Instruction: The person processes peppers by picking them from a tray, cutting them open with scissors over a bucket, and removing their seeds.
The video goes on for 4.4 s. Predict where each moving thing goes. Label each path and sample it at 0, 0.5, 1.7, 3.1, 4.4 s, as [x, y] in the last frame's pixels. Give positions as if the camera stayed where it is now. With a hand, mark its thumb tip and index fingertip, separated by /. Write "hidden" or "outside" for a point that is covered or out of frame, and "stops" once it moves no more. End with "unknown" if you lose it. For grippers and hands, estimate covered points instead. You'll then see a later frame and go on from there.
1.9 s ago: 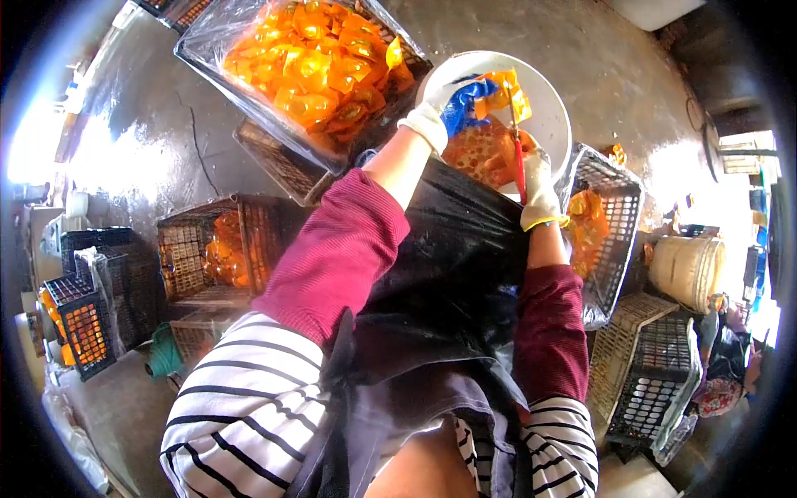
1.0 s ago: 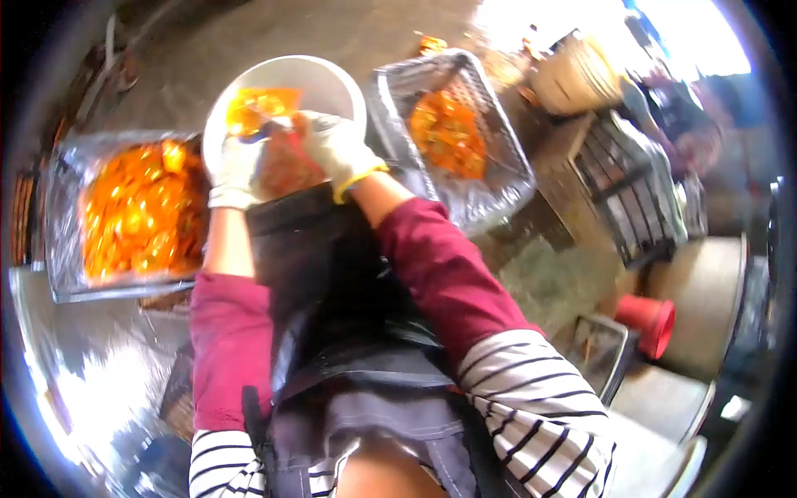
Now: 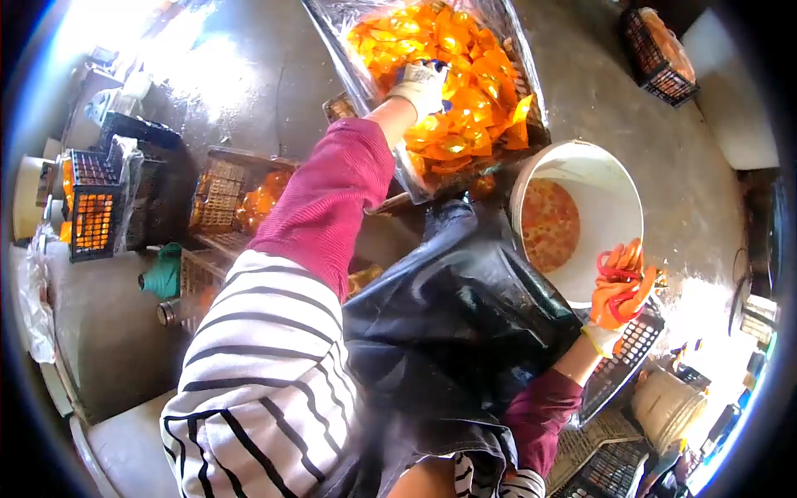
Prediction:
red-handled scissors: [619, 276] [588, 274] [589, 252] [588, 253] [582, 279]
orange plastic packet: hidden [481, 88] [601, 208] [603, 203] hidden
left hand: [447, 101]/[444, 69] [483, 84]/[477, 80] [582, 209]/[584, 190] [585, 216]/[581, 194] [533, 137]/[541, 117]
right hand: [652, 275]/[640, 246] [616, 252]/[606, 237] [584, 250]/[588, 240] [596, 252]/[599, 249] [593, 252]/[578, 237]

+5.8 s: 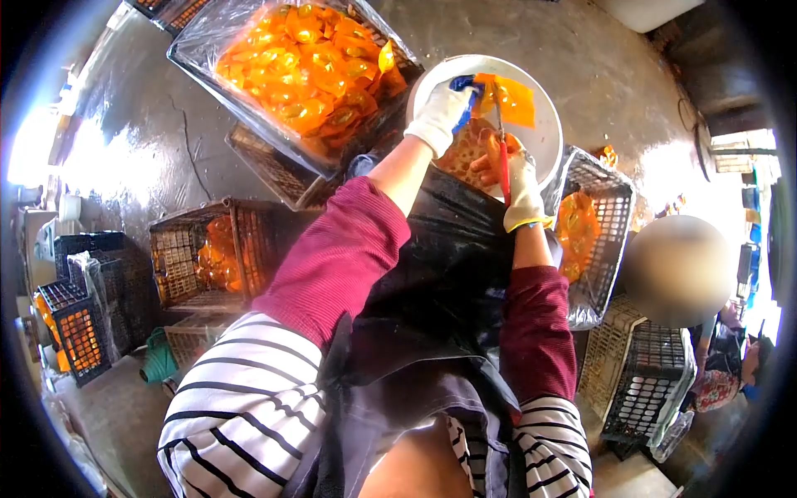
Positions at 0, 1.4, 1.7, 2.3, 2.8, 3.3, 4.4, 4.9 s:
red-handled scissors: [502, 139] [563, 171] [553, 168] [495, 160] [497, 144] [500, 139] [498, 154] [512, 146]
orange plastic packet: hidden hidden hidden [365, 53] [488, 83] [496, 95] [494, 95] [515, 89]
left hand: [475, 95]/[478, 84] [365, 84]/[363, 57] [365, 91]/[359, 79] [347, 43]/[358, 46] [475, 79]/[474, 68] [477, 97]/[465, 93] [511, 106]/[490, 96] [426, 58]/[430, 53]
right hand: [493, 140]/[488, 139] [592, 153]/[565, 127] [578, 147]/[566, 126] [503, 129]/[491, 120] [482, 143]/[478, 144] [493, 138]/[495, 128] [485, 137]/[475, 136] [509, 127]/[482, 123]

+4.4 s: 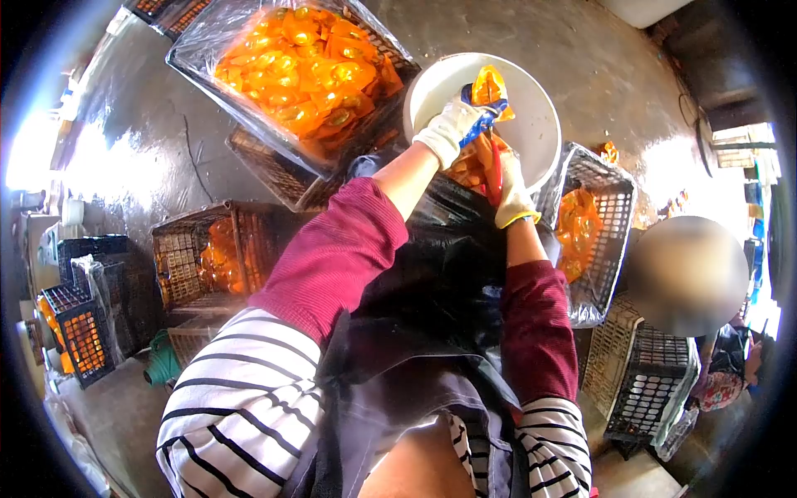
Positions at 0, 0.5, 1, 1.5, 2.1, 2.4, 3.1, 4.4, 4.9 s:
red-handled scissors: [494, 152] [508, 143] [582, 167] [471, 147] [487, 139] [486, 136] [490, 138] [569, 159] [484, 150]
orange plastic packet: [489, 92] [509, 86] hidden hidden hidden hidden hidden hidden hidden
orange plastic packet: hidden hidden hidden [399, 70] [464, 74] [468, 81] [477, 92] hidden hidden
left hand: [506, 103]/[485, 93] [419, 57]/[423, 52] [354, 78]/[346, 64] [376, 68]/[392, 54] [462, 84]/[466, 88] [465, 99]/[456, 91] [467, 86]/[472, 76] [344, 84]/[335, 61] [380, 63]/[381, 57]
right hand: [481, 135]/[471, 134] [504, 123]/[478, 121] [614, 157]/[585, 120] [459, 139]/[455, 131] [469, 135]/[466, 128] [471, 135]/[470, 131] [474, 134]/[472, 128] [601, 152]/[577, 119] [469, 140]/[465, 133]

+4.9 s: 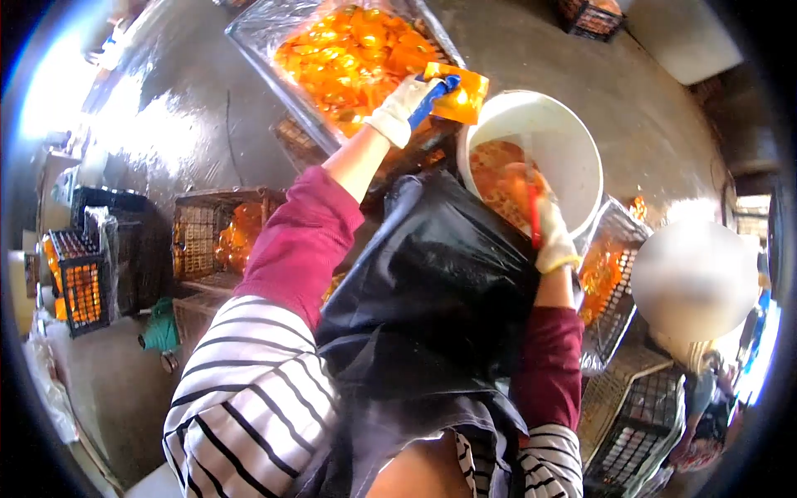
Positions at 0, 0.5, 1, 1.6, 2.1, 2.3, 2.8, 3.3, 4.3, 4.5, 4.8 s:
red-handled scissors: [532, 193] [535, 185] [534, 183] [556, 189] [558, 188] [556, 191] [613, 218] [543, 199] [531, 181] stops
orange plastic packet: [458, 93] [530, 129] [533, 139] [544, 139] [566, 142] [555, 139] hidden hidden hidden hidden hidden
orange plastic packet: hidden hidden hidden hidden hidden hidden hidden [427, 86] [526, 130] [530, 133] [531, 136]
left hand: [453, 88]/[453, 81] [521, 117]/[528, 118] [519, 143]/[519, 128] [528, 148]/[522, 135] [504, 111]/[499, 95] [387, 90]/[377, 78] [419, 96]/[421, 78] [427, 80]/[426, 76] [531, 121]/[532, 120] [534, 135]/[529, 131] [537, 147]/[525, 138]
right hand: [520, 180]/[516, 172] [521, 187]/[524, 176] [526, 179]/[526, 172] [544, 180]/[534, 185] [556, 175]/[542, 169] [549, 173]/[526, 169] [642, 215]/[626, 178] [551, 170]/[540, 161] [519, 172]/[513, 171] stops

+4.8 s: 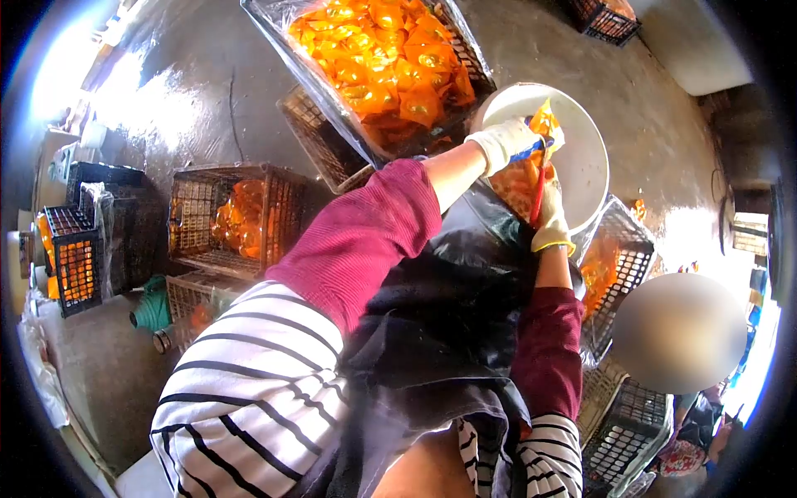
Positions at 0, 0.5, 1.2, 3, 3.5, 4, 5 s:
red-handled scissors: [542, 168] [550, 170] [559, 185] [552, 175] [550, 170] [552, 169] [555, 182]
orange plastic packet: [544, 128] [537, 127] [563, 131] hidden hidden hidden hidden
orange plastic packet: hidden hidden hidden [541, 112] [554, 112] [555, 126] [547, 142]
left hand: [550, 139]/[537, 131] [532, 120]/[529, 125] [514, 97]/[513, 77] [541, 87]/[547, 94] [539, 105]/[543, 107] [538, 115]/[540, 126] [531, 116]/[521, 120]
right hand: [530, 163]/[525, 158] [535, 163]/[526, 163] [552, 163]/[530, 150] [542, 167]/[533, 166] [541, 161]/[535, 159] [537, 161]/[539, 155] [544, 175]/[545, 176]

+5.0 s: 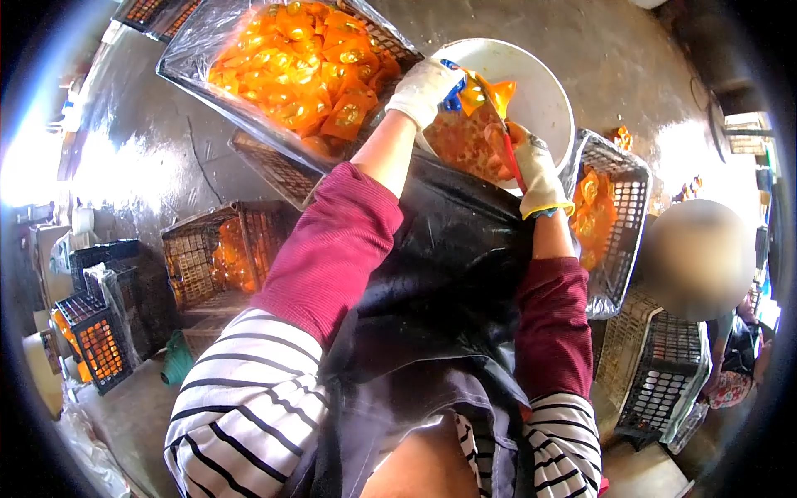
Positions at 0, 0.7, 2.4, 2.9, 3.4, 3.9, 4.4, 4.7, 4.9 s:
red-handled scissors: [506, 134] [506, 130] [528, 126] [497, 134] [501, 130] [502, 131] stops
orange plastic packet: hidden hidden [345, 94] [483, 75] [492, 73] [486, 84] [489, 82] [491, 81] [494, 72]
left hand: [459, 75]/[453, 82] [478, 78]/[479, 75] [345, 89]/[347, 85] [470, 50]/[475, 55] [490, 90]/[484, 86] [479, 100]/[468, 91] [479, 76]/[477, 74] [470, 72]/[469, 75] [475, 83]/[472, 72]
right hand: [489, 132]/[495, 132] [491, 125]/[487, 128] [538, 106]/[513, 98] [478, 134]/[476, 124] [487, 129]/[488, 119] [495, 135]/[497, 127] [491, 124]/[486, 126] [497, 123]/[487, 126] [490, 126]/[488, 125]

